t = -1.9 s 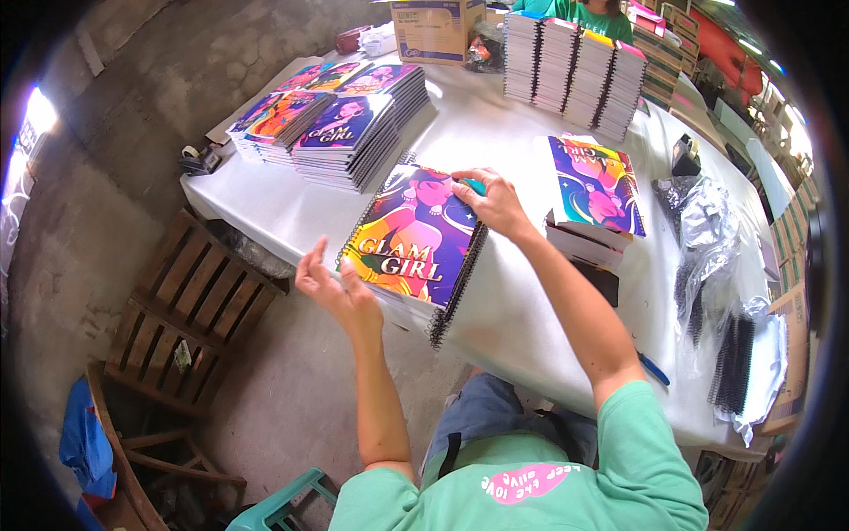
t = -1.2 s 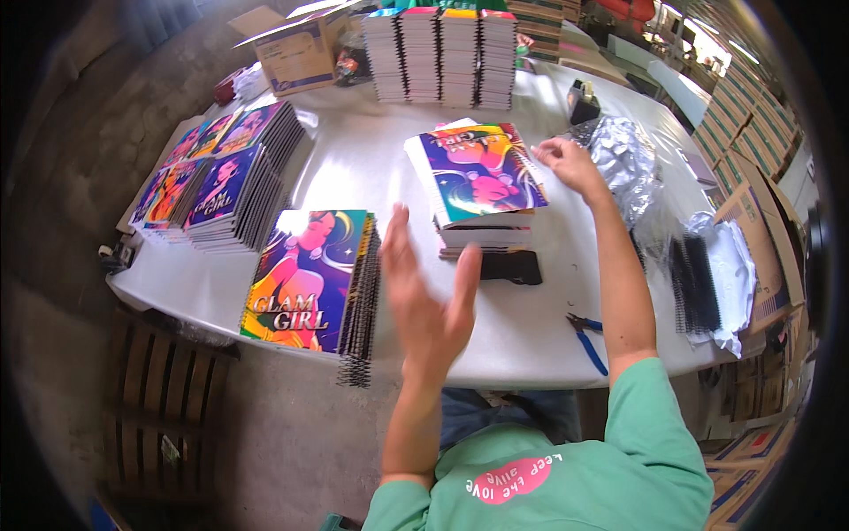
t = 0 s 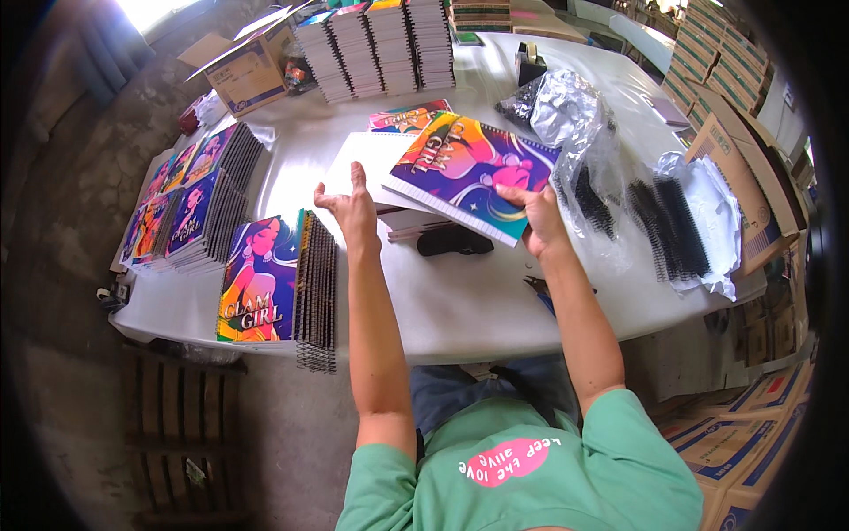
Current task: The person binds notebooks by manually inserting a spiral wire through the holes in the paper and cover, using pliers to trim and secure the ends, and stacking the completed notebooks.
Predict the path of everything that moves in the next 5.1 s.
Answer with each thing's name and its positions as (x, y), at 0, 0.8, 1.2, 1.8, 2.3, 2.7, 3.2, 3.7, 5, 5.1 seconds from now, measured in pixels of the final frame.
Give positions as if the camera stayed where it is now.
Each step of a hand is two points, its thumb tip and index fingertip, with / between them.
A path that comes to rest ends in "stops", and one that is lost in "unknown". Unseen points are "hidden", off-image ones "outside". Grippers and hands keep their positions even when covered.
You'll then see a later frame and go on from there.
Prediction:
purple Glam Girl notebook: (471, 173) (470, 299) (444, 294) (449, 285) (455, 293) (450, 283) stops
black spiral wire coil: hidden hidden hidden hidden (645, 218) (579, 268) (568, 264) (569, 280) (597, 268) (586, 268)
left hand: (349, 168)/(321, 184) (417, 327)/(377, 289) (431, 309)/(382, 286) (488, 281)/(483, 265) (530, 290)/(500, 271) (534, 283)/(509, 268) (535, 286)/(513, 275) (535, 287)/(513, 271) (522, 270)/(503, 269) (516, 273)/(501, 270)
right hand: (497, 188)/(507, 169) (514, 302)/(520, 245) (493, 302)/(506, 263) (573, 285)/(575, 260) (649, 194)/(642, 172) (578, 272)/(567, 256) (555, 281)/(547, 262) (563, 287)/(547, 271) (523, 293)/(535, 267) (518, 294)/(533, 271)

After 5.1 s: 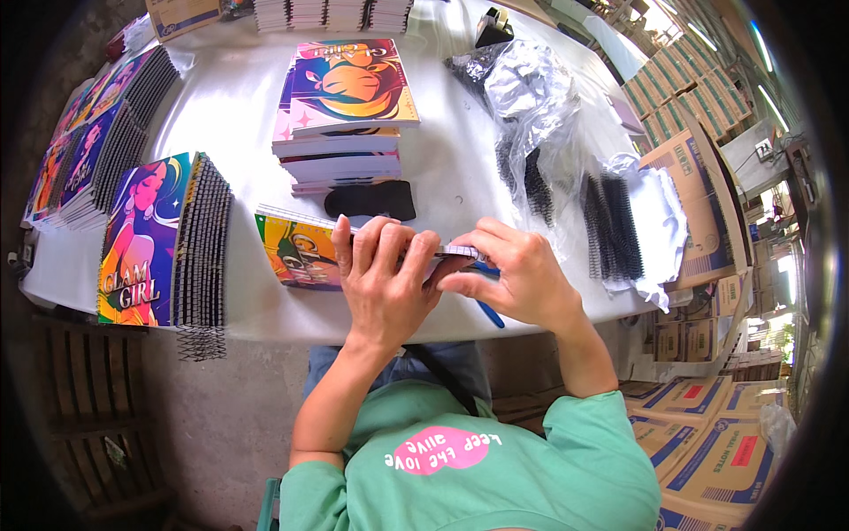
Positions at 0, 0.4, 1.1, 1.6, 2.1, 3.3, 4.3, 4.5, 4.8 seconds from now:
purple Glam Girl notebook: (361, 252) (360, 259) (348, 269) (346, 264) (342, 263) (371, 275) (374, 262) stops
black rubber pad: (370, 200) (370, 200) (532, 273) (470, 257) (463, 261) (477, 289) (449, 221) (431, 192) (346, 227)
black spiral wire coil: (533, 263) (525, 253) (492, 286) (490, 278) (501, 292) (496, 291) (442, 261) (432, 257) (411, 265)
left hand: (445, 253)/(428, 250) (445, 275)/(406, 267) (442, 283)/(393, 277) (447, 283)/(394, 275) (441, 287)/(392, 274) (397, 274)/(345, 260) (386, 268)/(318, 234) (379, 268)/(317, 233) (375, 263)/(306, 226)
right hand: (447, 283)/(466, 255) (466, 258)/(450, 257) (500, 246)/(480, 245) (471, 251)/(458, 244) (465, 262)/(452, 261) (425, 251)/(410, 247) (396, 225)/(376, 215) (389, 222)/(373, 213) (373, 209)/(354, 202)

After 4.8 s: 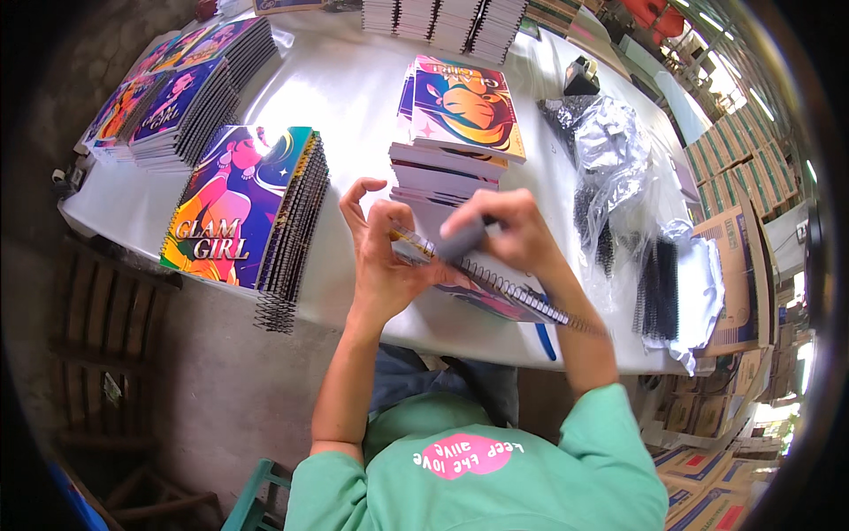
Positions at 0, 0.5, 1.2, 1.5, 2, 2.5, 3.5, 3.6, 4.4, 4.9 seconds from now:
purple Glam Girl notebook: (470, 279) (478, 278) (463, 237) (468, 238) (468, 236) (448, 252) (235, 227) (236, 227) (237, 193) (237, 193)
blue-handled pliers: (543, 332) (543, 332) (538, 323) (496, 314) (452, 331) (536, 318) hidden hidden (564, 319) (564, 319)
black rubber pad: (464, 239) (456, 196) (496, 224) stops
black spiral wire coil: (504, 285) (491, 268) (471, 212) (477, 209) (474, 211) (458, 205) (295, 248) (300, 248) (286, 211) (286, 211)
left hand: (468, 277)/(417, 229) (459, 269)/(388, 210) (413, 243)/(401, 218) (420, 257)/(409, 219) (409, 282)/(413, 237) (359, 256)/(328, 207) (152, 265)/(172, 227) (152, 267)/(172, 227) (147, 319)/(137, 261) (448, 180)/(417, 123)
right hand: (480, 228)/(467, 218) (451, 224)/(437, 203) (528, 330)/(547, 304) (480, 337)/(490, 298) (461, 335)/(438, 307) (525, 320)/(540, 289) (194, 264)/(148, 273) (197, 258)/(144, 257) (458, 90)/(495, 66) (498, 131)/(506, 135)

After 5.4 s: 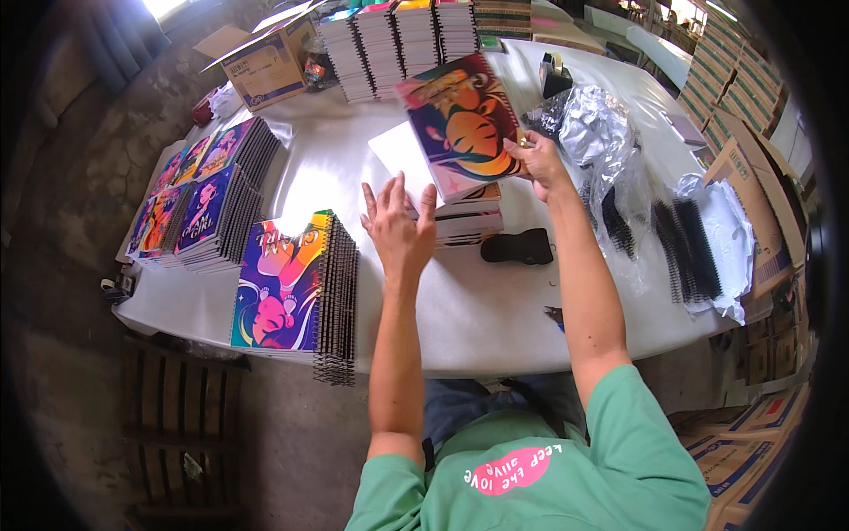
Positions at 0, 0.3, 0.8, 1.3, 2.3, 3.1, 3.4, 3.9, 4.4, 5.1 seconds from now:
red-orange Glam Girl notebook: (464, 126) (475, 139) (478, 138) (480, 137) (494, 291) (459, 336) (475, 326) (474, 320) stops
black spiral wire coil: hidden hidden hidden hidden hidden hidden hidden (664, 229) (675, 233) (587, 304)
left hand: (440, 192)/(397, 175) (409, 155)/(372, 165) (386, 129)/(374, 125) (396, 136)/(383, 108) (384, 350)/(370, 292) (445, 338)/(395, 319) (522, 330)/(538, 304) (529, 316)/(550, 295) (539, 314)/(555, 291) (555, 322)/(559, 308)
right hand: (499, 141)/(505, 139) (516, 150)/(524, 144) (521, 158)/(528, 155) (520, 162)/(532, 160) (563, 273)/(568, 253) (515, 335)/(525, 315) (556, 330)/(559, 309) (663, 214)/(656, 206) (669, 239)/(658, 217) (587, 310)/(583, 298)

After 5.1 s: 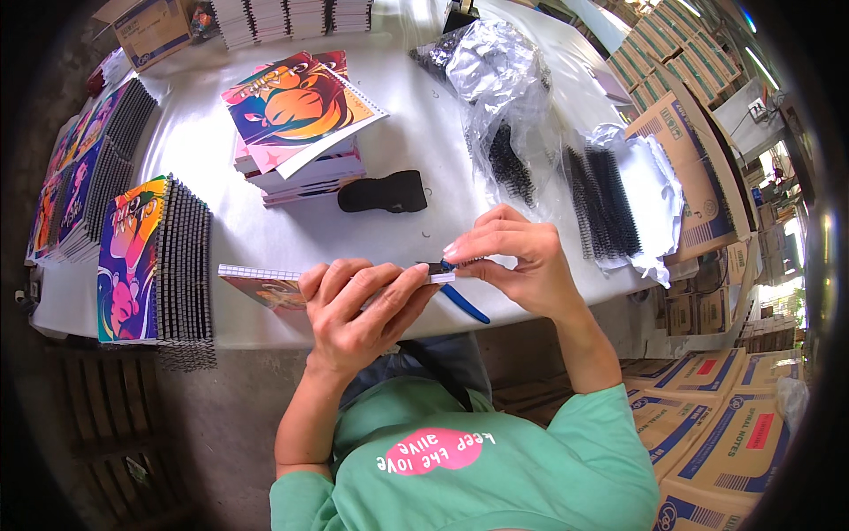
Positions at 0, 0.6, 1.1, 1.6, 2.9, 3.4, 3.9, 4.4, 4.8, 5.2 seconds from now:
red-orange Glam Girl notebook: (332, 285) (333, 281) (321, 285) (327, 289) (337, 281) (309, 270) (328, 289) (357, 293) (347, 288) (345, 282)
black rubber pad: (382, 192) (382, 192) (382, 192) (437, 266) (445, 202) (402, 279) (573, 298) (414, 275) (427, 319) (398, 292)
black spiral wire coil: (462, 263) (488, 270) (468, 301) (473, 298) (453, 273) (416, 201) (430, 295) (455, 306) (458, 321) (444, 315)
left hand: (420, 286)/(419, 271) (416, 268)/(384, 262) (416, 304)/(379, 290) (423, 303)/(370, 301) (376, 282)/(334, 264) (367, 263)/(348, 261) (372, 306)/(346, 295) (379, 306)/(336, 280) (373, 302)/(331, 277) (367, 294)/(317, 266)
right hand: (464, 270)/(454, 256) (468, 298)/(450, 228) (416, 203)/(390, 188) (450, 271)/(441, 261) (453, 198)/(450, 189) (402, 299)/(405, 243) (545, 278)/(533, 223) (421, 275)/(408, 265) (408, 273)/(386, 267) (390, 250)/(372, 241)

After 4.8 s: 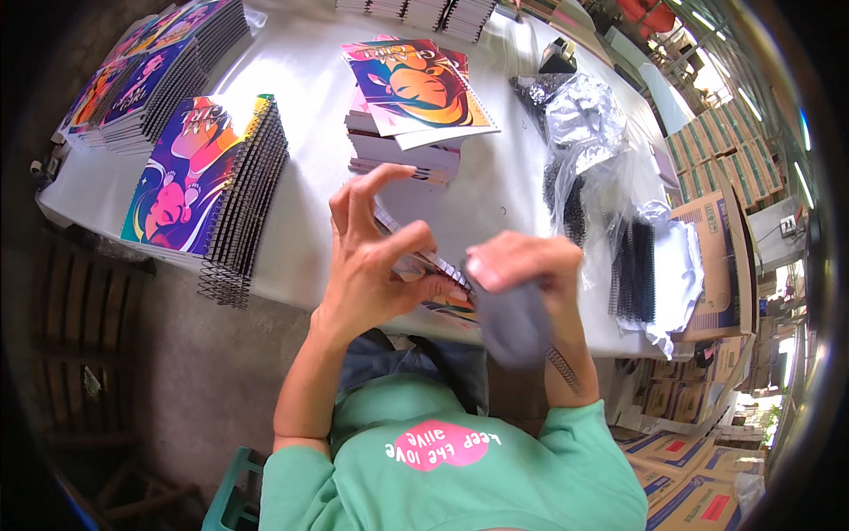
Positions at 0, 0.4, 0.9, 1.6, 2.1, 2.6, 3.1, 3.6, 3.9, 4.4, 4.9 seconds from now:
red-orange Glam Girl notebook: (432, 271) (432, 265) (452, 274) (455, 272) (460, 273) (455, 271) (414, 219) (423, 205) (426, 202) (437, 199) (408, 219)
blue-handled pliers: (517, 309) (517, 309) (517, 309) (517, 309) (517, 309) (517, 309) (497, 298) (429, 272) (431, 291) (440, 289) (485, 288)
black rubber pad: (512, 319) (497, 287) (466, 235) (512, 197) (489, 217) (424, 197) (497, 209) stops
black spiral wire coil: (525, 329) (517, 320) (497, 280) (498, 279) (501, 281) (473, 261) (425, 184) (433, 179) (435, 180) (445, 181) (423, 177)
left hand: (450, 292)/(423, 256) (447, 283)/(412, 241) (445, 276)/(404, 232) (441, 266)/(387, 213) (440, 269)/(386, 204) (432, 251)/(373, 192) (370, 223)/(359, 195) (372, 236)/(290, 195) (381, 234)/(341, 205) (389, 242)/(377, 222) (342, 225)/(331, 204)
right hand: (490, 275)/(480, 264) (482, 249)/(475, 236) (476, 244)/(462, 228) (503, 216)/(500, 191) (450, 214)/(437, 204) (433, 205)/(420, 191) (497, 306)/(517, 274) (411, 305)/(409, 250) (413, 319)/(407, 262) (426, 314)/(425, 263) (477, 303)/(482, 266)

